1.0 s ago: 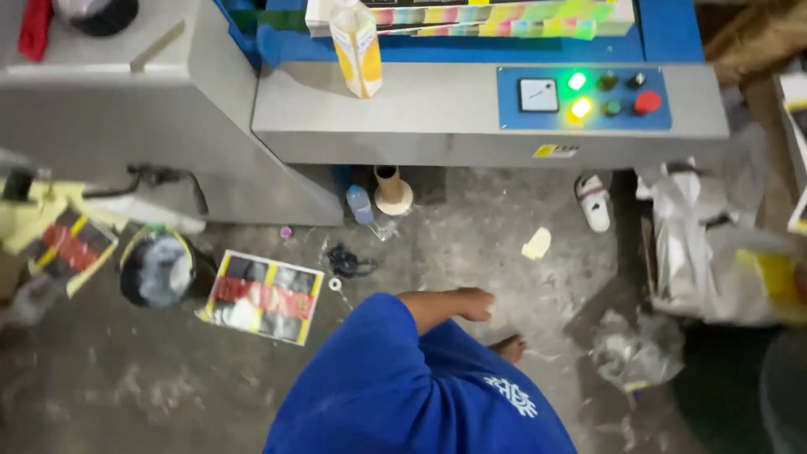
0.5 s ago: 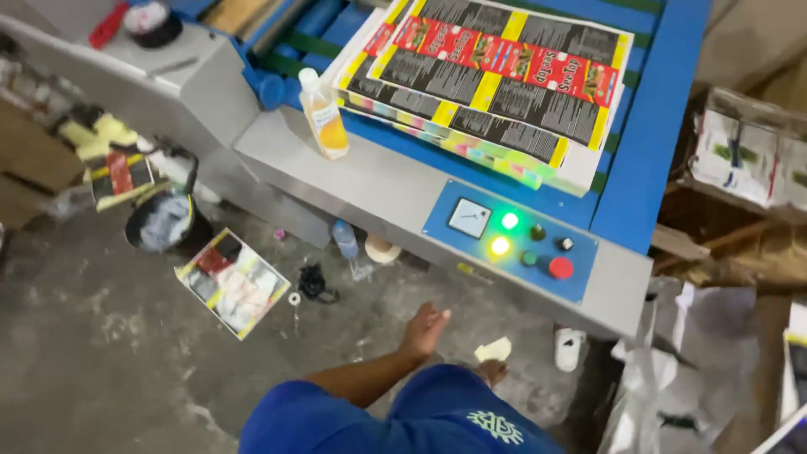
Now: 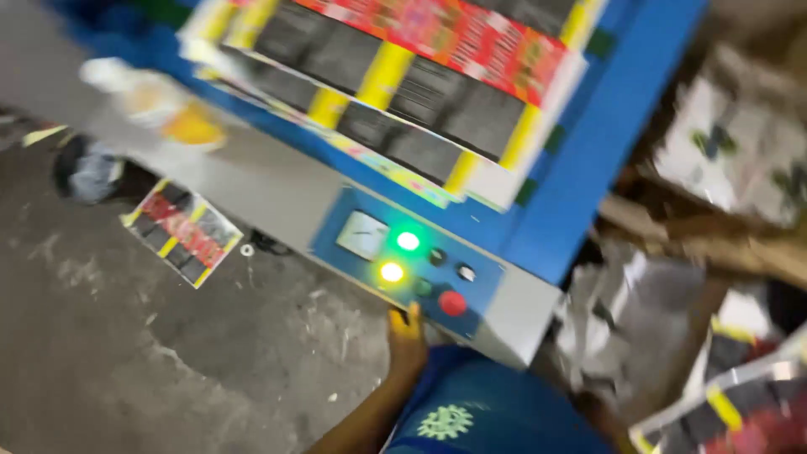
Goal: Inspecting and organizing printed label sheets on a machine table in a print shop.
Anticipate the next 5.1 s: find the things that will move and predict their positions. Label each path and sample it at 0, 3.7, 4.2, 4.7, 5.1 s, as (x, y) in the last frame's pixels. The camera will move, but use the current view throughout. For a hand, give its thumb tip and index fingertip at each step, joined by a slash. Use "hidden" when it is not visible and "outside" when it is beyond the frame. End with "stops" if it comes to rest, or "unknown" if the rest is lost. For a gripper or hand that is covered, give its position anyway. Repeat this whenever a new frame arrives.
left hand: (419, 307)/(410, 301) (448, 246)/(462, 276) (627, 165)/(606, 164) (614, 166)/(612, 170) (620, 136)/(617, 145)

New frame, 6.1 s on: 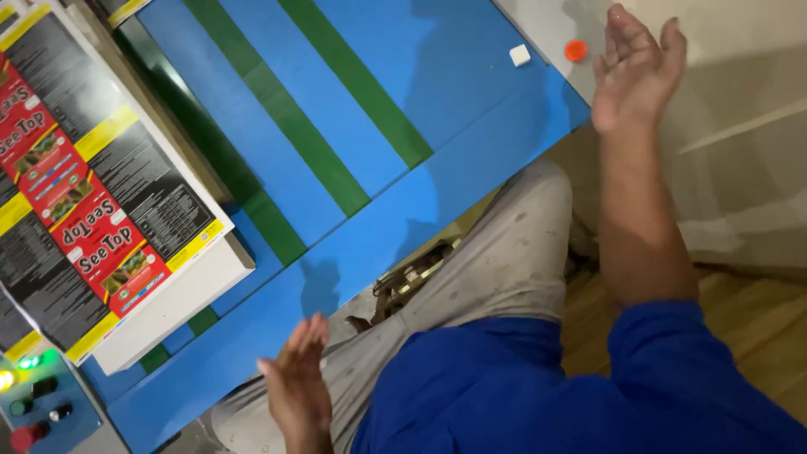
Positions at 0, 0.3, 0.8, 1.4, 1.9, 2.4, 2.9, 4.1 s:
red, black and yellow SeeTop label sheet: (53, 170) (53, 170) (53, 170) (53, 170) (53, 170) (53, 170) (53, 170) (119, 151)
left hand: (274, 353)/(308, 321) (317, 232)/(351, 193) (264, 304)/(218, 243) (305, 261)/(255, 214) (261, 263)/(217, 219) (192, 299)/(148, 238) (285, 291)/(192, 249) (87, 179)/(22, 175)
right hand: (655, 34)/(617, 20) (479, 175)/(419, 141) (289, 300)/(234, 226) (290, 250)/(242, 199) (261, 303)/(215, 254) (259, 243)/(241, 215) (278, 232)/(240, 219) (261, 118)/(266, 71)

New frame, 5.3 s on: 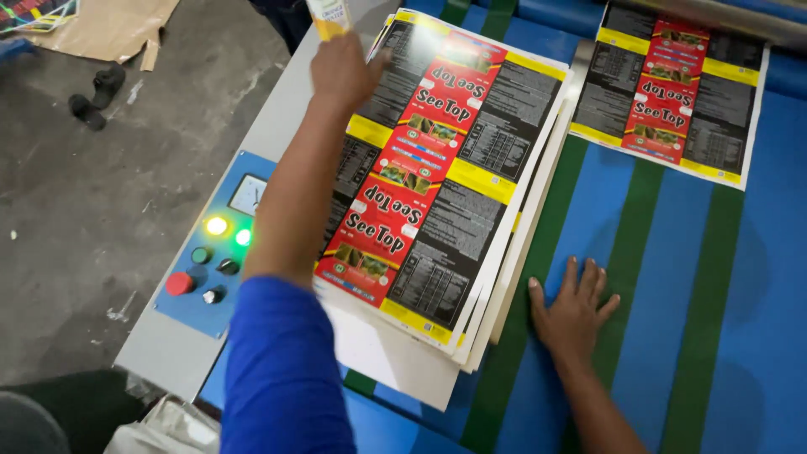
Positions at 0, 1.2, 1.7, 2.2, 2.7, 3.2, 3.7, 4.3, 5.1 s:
red, black and yellow SeeTop label sheet: (416, 158) (410, 177) (405, 175) (401, 172) (397, 175) (408, 179) (387, 182) (420, 217) (482, 379)
loose pile of printed label sheets: (419, 170) (413, 185) (411, 184) (408, 182) (406, 187) (412, 192) (377, 193) stops
left hand: (391, 60)/(357, 52) outside/(372, 4) unknown
right hand: (534, 283)/(576, 261) (529, 288)/(570, 263) (531, 288)/(570, 262) (532, 282)/(572, 256) (531, 280)/(568, 254) (529, 282)/(567, 255) (525, 274)/(559, 251) (548, 290)/(568, 274) outside

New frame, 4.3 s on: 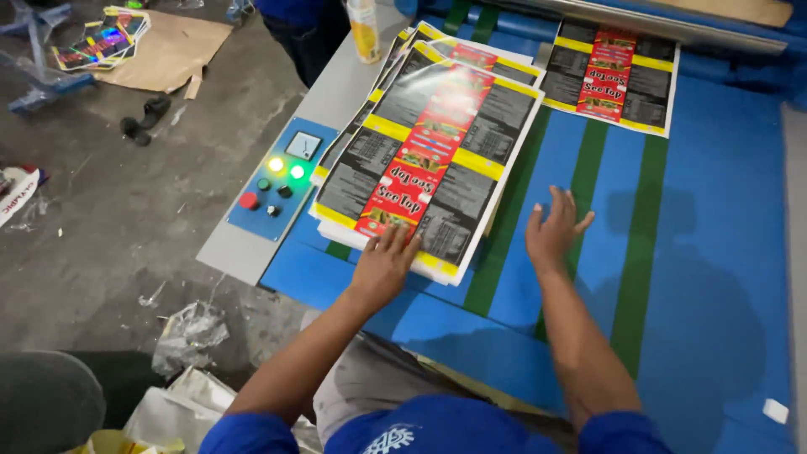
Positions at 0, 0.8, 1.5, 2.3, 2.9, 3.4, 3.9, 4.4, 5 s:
red, black and yellow SeeTop label sheet: (429, 145) (473, 270) (484, 297) (571, 276) (567, 259) (555, 231) (514, 247) stops
red, black and yellow SeeTop label sheet: hidden (405, 142) (405, 142) (405, 142) (405, 142) (405, 142) (402, 149) (459, 236) (486, 275)
left hand: (408, 266)/(414, 229) (359, 201)/(349, 202) (356, 179)/(365, 188) (401, 231)/(374, 186) (382, 244)/(380, 218) (379, 242)/(379, 220) (382, 247)/(382, 242) (371, 232)/(355, 215) (308, 155)/(315, 163)
right hand: (534, 208)/(549, 193) (545, 381)/(546, 359) (569, 416)/(574, 397) (574, 358)/(573, 344) (562, 342)/(561, 329) (553, 297)/(549, 288) (502, 323)/(497, 317) (520, 349)/(499, 338) (568, 395)/(572, 358)

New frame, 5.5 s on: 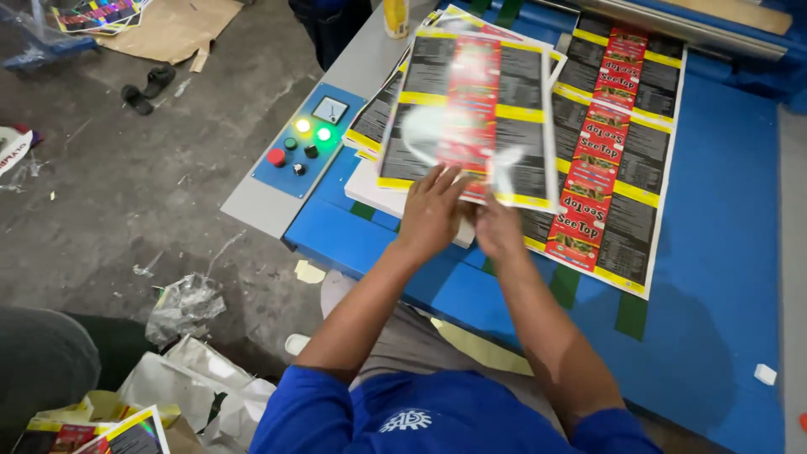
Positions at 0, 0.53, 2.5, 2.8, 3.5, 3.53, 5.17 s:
red, black and yellow SeeTop label sheet: (472, 116) (451, 98) (451, 98) (451, 98) (461, 96) (460, 96) (586, 245)
left hand: (452, 203)/(462, 175) (394, 208)/(388, 193) (336, 211)/(335, 211) (350, 209)/(350, 209) (473, 204)/(470, 148) (468, 203)/(467, 151) (322, 163)/(308, 158)
right hand: (490, 196)/(483, 184) (531, 298)/(529, 291) unknown

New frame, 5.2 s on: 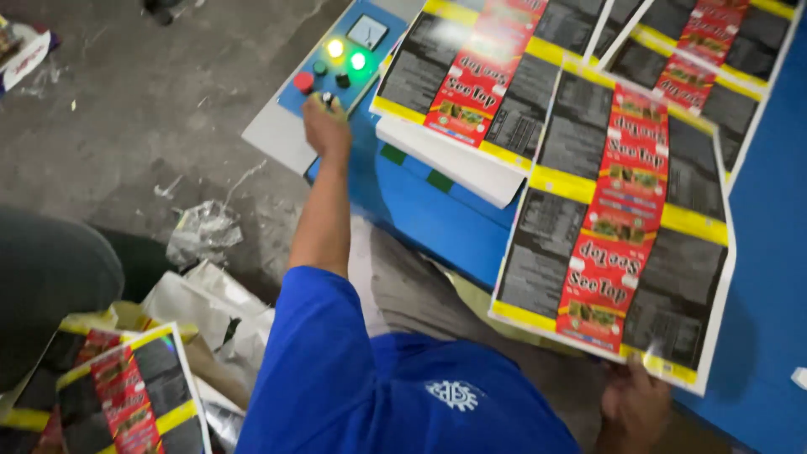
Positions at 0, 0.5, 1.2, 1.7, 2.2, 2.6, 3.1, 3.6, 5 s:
red, black and yellow SeeTop label sheet: (624, 214) (621, 271) (616, 261) (610, 260) (614, 263) (616, 262) stops
left hand: (339, 103)/(324, 96) (336, 102)/(317, 98) (323, 101)/(313, 95) (319, 99)/(307, 91) (324, 102)/(308, 101) (323, 101)/(310, 97) stops
right hand: (636, 357)/(647, 345) (633, 421)/(640, 411) (627, 398)/(649, 386) (623, 395)/(640, 382) (625, 400)/(644, 389) (626, 399)/(647, 387) (625, 394)/(640, 381) (624, 394)/(641, 383) (626, 396)/(648, 383)

